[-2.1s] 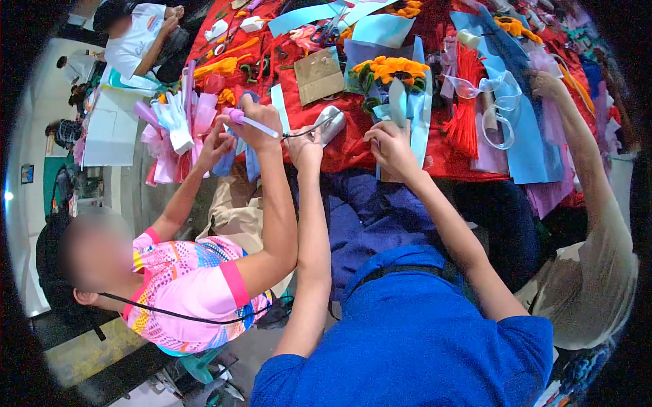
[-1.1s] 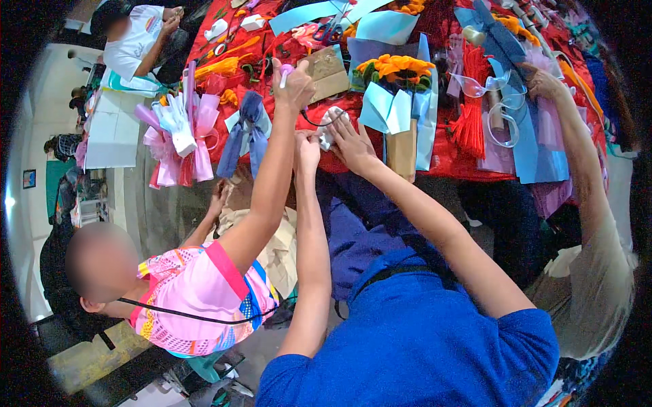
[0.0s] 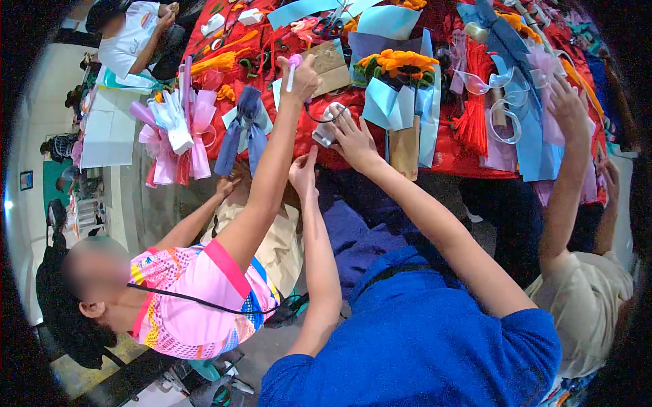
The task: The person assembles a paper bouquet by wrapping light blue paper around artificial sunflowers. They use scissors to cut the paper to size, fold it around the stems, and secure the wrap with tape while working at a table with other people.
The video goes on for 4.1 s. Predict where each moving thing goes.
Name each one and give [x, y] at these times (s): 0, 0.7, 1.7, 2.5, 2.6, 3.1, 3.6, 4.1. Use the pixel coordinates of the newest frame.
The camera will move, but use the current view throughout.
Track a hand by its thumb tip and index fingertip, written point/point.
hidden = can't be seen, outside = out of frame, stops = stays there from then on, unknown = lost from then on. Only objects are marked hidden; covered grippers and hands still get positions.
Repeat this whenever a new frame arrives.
left hand: [314, 148]/[311, 157] [315, 144]/[315, 151] [373, 152]/[345, 128] [405, 107]/[378, 90] [406, 104]/[388, 89] [398, 106]/[393, 90] [408, 116]/[397, 95] [405, 115]/[397, 116]
right hand: [335, 146]/[329, 121] [337, 142]/[327, 122] [381, 140]/[394, 122] [409, 127]/[417, 114] [413, 126]/[422, 114] [415, 128]/[422, 117] [418, 124]/[422, 113] [409, 136]/[412, 115]

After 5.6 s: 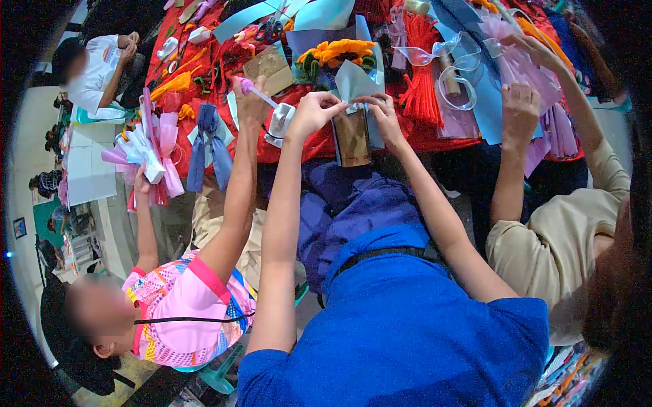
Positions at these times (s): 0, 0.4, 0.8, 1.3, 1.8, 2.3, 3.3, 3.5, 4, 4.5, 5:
left hand: [346, 107]/[339, 108] [350, 106]/[341, 105] [350, 106]/[340, 106] [349, 108]/[337, 109] [348, 108]/[339, 109] [349, 110]/[338, 110] [341, 112]/[330, 112] [340, 111]/[329, 119] [332, 111]/[328, 112] [340, 111]/[324, 109] [337, 113]/[322, 107]
right hand: [367, 107]/[357, 100] [373, 96]/[360, 95] [359, 106]/[357, 100] [357, 104]/[363, 99] [358, 106]/[368, 103] [362, 116]/[373, 107] [343, 128]/[347, 105] unknown

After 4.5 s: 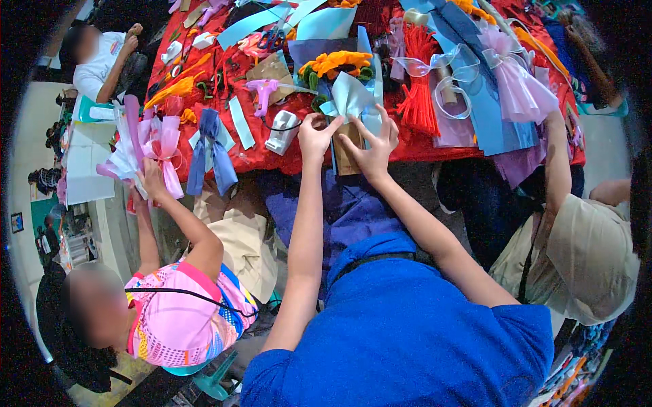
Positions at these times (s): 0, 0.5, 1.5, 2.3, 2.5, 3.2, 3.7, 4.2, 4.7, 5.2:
sunflower bouquet in blue paper: [343, 97] [344, 98] [358, 99] [404, 89] [402, 91] [401, 86] [353, 92] [364, 100] [356, 93] [357, 95]
light blue paper sheet: hidden hidden [303, 7] [303, 7] [303, 7] [303, 7] [303, 7] [303, 7] [303, 7] outside
left hand: [341, 119]/[325, 117] [338, 121]/[323, 115] [313, 116]/[337, 113] [278, 91]/[276, 83] [262, 100]/[257, 98] [280, 94]/[257, 78] [286, 12]/[279, 8] [221, 80]/[224, 73] [273, 220]/[274, 215] [315, 7]/[303, 5]
right hand: [344, 139]/[353, 119] [344, 139]/[362, 118] [371, 154]/[382, 125] [405, 168]/[419, 130] [405, 169]/[419, 132] [402, 163]/[415, 125] [382, 172]/[389, 122] [380, 157]/[387, 119] [368, 146]/[379, 118] [393, 132]/[388, 133]

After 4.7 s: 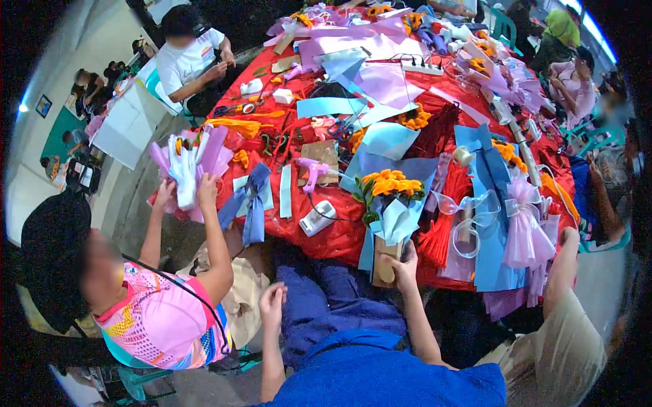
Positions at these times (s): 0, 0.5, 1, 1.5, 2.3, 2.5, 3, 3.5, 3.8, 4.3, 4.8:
light blue paper sheet: [379, 113] [388, 109] [366, 75] [337, 18] [308, 284] [324, 296] [327, 297] [327, 306] [331, 306] stops
left hand: [280, 286]/[283, 282] [386, 118]/[377, 111] [329, 60]/[327, 59] [300, 28]/[295, 25] [304, 337]/[305, 331] [289, 343]/[278, 321] [284, 329]/[285, 329] [289, 337]/[289, 339] [291, 337]/[289, 339] [289, 338]/[289, 340] [287, 339]/[284, 341]
right hand: [383, 257]/[400, 236] [407, 251]/[402, 250] [389, 257]/[389, 255] [402, 251]/[402, 249] [360, 302]/[359, 283] [366, 313]/[358, 309] [376, 298]/[375, 292] [380, 297]/[387, 296] [382, 304]/[384, 311] [388, 315]/[391, 323] [382, 320]/[387, 311]

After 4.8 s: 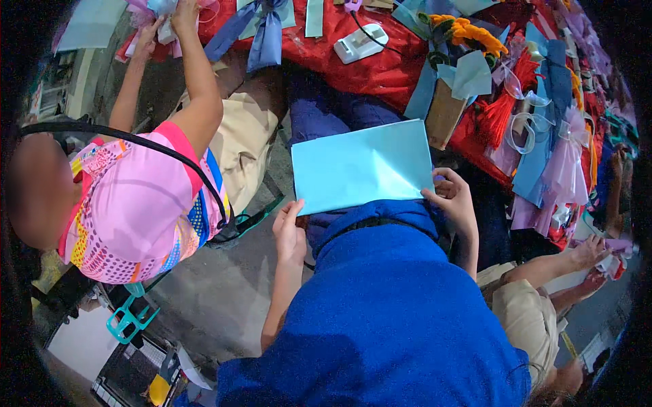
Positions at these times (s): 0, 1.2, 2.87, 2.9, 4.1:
light blue paper sheet: [362, 167] [344, 135] [327, 127] [326, 127] [347, 124]
left hand: [300, 202]/[294, 203] [282, 157]/[275, 152] [381, 175]/[379, 144] [378, 175]/[376, 144] [351, 172]/[343, 148]
right hand: [424, 191]/[429, 180] [394, 156]/[392, 145] [376, 149]/[369, 133] [375, 149]/[369, 132] [377, 156]/[376, 132]

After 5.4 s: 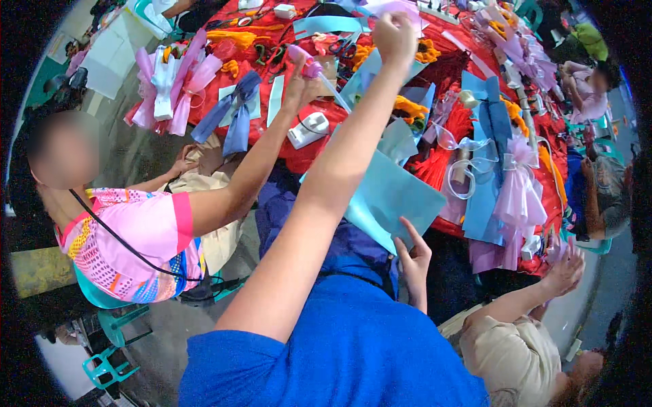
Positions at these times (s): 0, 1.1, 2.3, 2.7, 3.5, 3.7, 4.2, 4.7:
light blue paper sheet: [392, 198] [429, 202] [426, 184] [469, 112] [449, 89] [465, 74] [475, 76] [457, 80]
blue-handled scissors: hidden [355, 50] [348, 36] outside [361, 26] [313, 83] [358, 223] [331, 213]
left hand: [399, 20]/[399, 22] [349, 84]/[344, 84] [360, 53]/[355, 57] [377, 7]/[365, 15] [410, 70]/[370, 52] [365, 79]/[350, 86] [347, 257]/[372, 266] [319, 256]/[355, 268]
right hand: [396, 242]/[403, 220] [430, 258]/[440, 247] [439, 242]/[447, 231] [457, 185]/[471, 169] [448, 165]/[456, 137] [454, 129]/[475, 104] [474, 110]/[496, 89] [458, 131]/[501, 100]

